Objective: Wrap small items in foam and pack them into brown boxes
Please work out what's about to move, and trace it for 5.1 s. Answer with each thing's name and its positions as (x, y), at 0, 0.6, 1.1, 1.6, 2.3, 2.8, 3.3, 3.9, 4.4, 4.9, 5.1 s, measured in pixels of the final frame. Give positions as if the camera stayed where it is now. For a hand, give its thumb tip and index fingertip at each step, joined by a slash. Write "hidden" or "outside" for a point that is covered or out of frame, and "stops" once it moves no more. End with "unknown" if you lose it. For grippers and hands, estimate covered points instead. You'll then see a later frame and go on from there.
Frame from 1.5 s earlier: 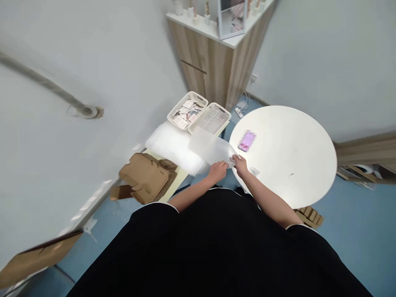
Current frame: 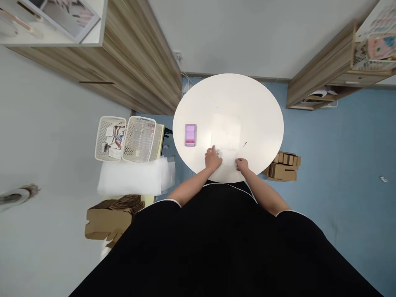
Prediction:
small clear plastic case: (219, 153) (224, 157) (225, 158) (225, 158) (225, 159) (224, 159) (229, 161) hidden hidden hidden hidden
left hand: (218, 159)/(212, 147) (224, 164)/(222, 152) (221, 163)/(226, 153) (222, 164)/(227, 154) (220, 161)/(219, 151) (219, 158)/(218, 158) (225, 160)/(226, 158) (223, 161)/(225, 156) (223, 156)/(223, 155) (225, 158)/(229, 157) (226, 157)/(229, 155)
right hand: (235, 160)/(235, 160) (237, 160)/(236, 160) (237, 161)/(236, 161) (237, 161)/(236, 162) (236, 160)/(236, 160) (234, 158)/(234, 160) (231, 159)/(229, 160) (228, 162)/(224, 160) (228, 167)/(223, 162) (229, 164)/(223, 160) (229, 163)/(224, 159)

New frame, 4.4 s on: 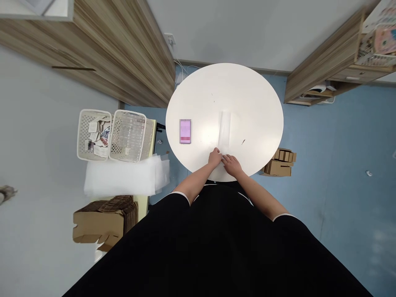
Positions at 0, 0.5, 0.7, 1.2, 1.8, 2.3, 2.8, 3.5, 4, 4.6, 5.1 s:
white foam sheet: (224, 134) (225, 134) (224, 133) (225, 129) (225, 129) (225, 130) (223, 140) (224, 138) (223, 154) (226, 147) (225, 150)
left hand: (220, 154)/(220, 153) (222, 157)/(226, 155) (223, 155)/(226, 153) (222, 145)/(226, 140) (221, 143)/(223, 138) (220, 148)/(223, 142) (220, 157)/(221, 154) (220, 151)/(223, 144) (220, 167)/(222, 158) (221, 145)/(223, 142) (189, 166)/(189, 161)
right hand: (225, 165)/(220, 160) (226, 162)/(220, 158) (226, 161)/(221, 158) (228, 148)/(223, 147) (228, 141)/(228, 137) (227, 149)/(223, 142) (226, 156)/(223, 151) (227, 151)/(224, 144) (227, 167)/(225, 161) (230, 149)/(231, 143) (191, 160)/(190, 157)

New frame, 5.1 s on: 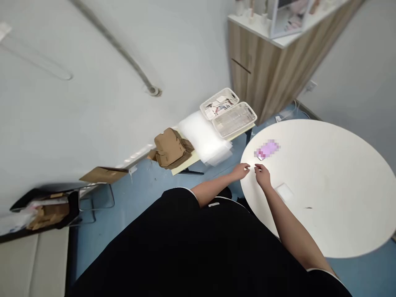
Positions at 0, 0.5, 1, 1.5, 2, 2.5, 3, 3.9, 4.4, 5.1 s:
white foam sheet: (284, 193) (284, 193) (284, 193) (284, 193) (284, 193) (284, 193) (284, 189) (314, 217) stops
brown cardboard mailer box: (169, 147) (166, 148) (168, 150) (164, 137) (222, 149) (263, 174) (263, 174) (280, 184) (282, 192) (281, 192)
left hand: (248, 170)/(250, 167) (169, 163)/(170, 161) (159, 162)/(161, 163) (152, 155)/(154, 158) (201, 151)/(200, 155) (240, 170)/(238, 173) (242, 169)/(240, 172) (254, 190)/(260, 176) (251, 191)/(265, 176) (258, 187)/(267, 172)
right hand: (256, 168)/(254, 166) (187, 154)/(187, 153) (182, 145)/(184, 145) (182, 141)/(186, 143) (237, 170)/(238, 173) (270, 198)/(270, 198) (280, 195)/(285, 189) (296, 185)/(297, 185) (297, 197)/(297, 196) (288, 199)/(288, 199)

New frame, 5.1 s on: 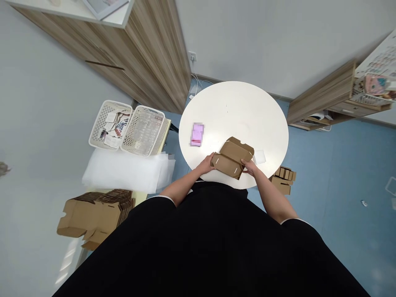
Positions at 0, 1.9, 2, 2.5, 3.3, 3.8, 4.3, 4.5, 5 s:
white foam sheet: (260, 157) (260, 157) (260, 157) (260, 157) (256, 158) (251, 167) (228, 164) stops
left hand: (217, 169)/(214, 152) (214, 164)/(218, 150) (215, 164)/(218, 150) (216, 164)/(218, 151) (219, 165)/(222, 161) (237, 171)/(239, 167) (225, 162)/(225, 159) (224, 164)/(225, 158) (222, 160)/(221, 158)
right hand: (240, 159)/(241, 158) (235, 165)/(237, 163) (234, 165)/(237, 164) (232, 165)/(234, 163) (255, 158)/(261, 158) (252, 167)/(254, 166) (227, 166)/(229, 160) (227, 165)/(229, 156) (227, 160)/(226, 156)

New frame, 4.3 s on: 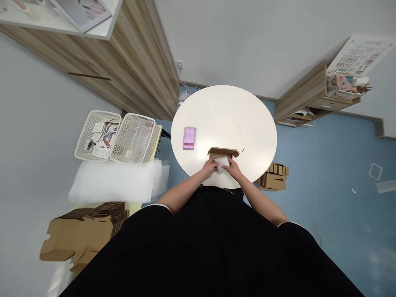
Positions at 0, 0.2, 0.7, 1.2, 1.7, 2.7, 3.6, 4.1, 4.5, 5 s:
brown cardboard mailer box: (222, 157) (222, 157) (222, 157) (222, 157) (220, 162) (219, 165) (220, 160) (233, 162) (280, 177) (303, 192)
left hand: (220, 162)/(219, 160) (218, 165)/(219, 159) (217, 160)/(215, 159) (202, 154)/(204, 152) (214, 156)/(214, 155) (211, 169)/(209, 168) (211, 168)/(215, 154) (225, 166)/(221, 157) (269, 175)/(267, 166) (294, 194)/(291, 191)
right hand: (221, 166)/(223, 160) (221, 165)/(222, 156) (222, 160)/(220, 156) (242, 161)/(238, 159) (230, 160)/(228, 159) (227, 176)/(227, 169) (228, 169)/(225, 154) (236, 171)/(237, 165) (276, 187)/(276, 182) (304, 195)/(302, 192)

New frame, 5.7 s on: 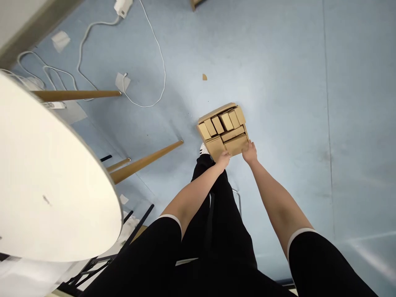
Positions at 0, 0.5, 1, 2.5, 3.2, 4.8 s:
brown cardboard mailer box: (236, 146) (220, 218) hidden hidden hidden hidden
left hand: (232, 155)/(230, 153) (181, 234)/(182, 218) outside outside outside outside/(41, 293)
right hand: (242, 149)/(248, 141) (181, 231)/(180, 212) outside outside outside unknown

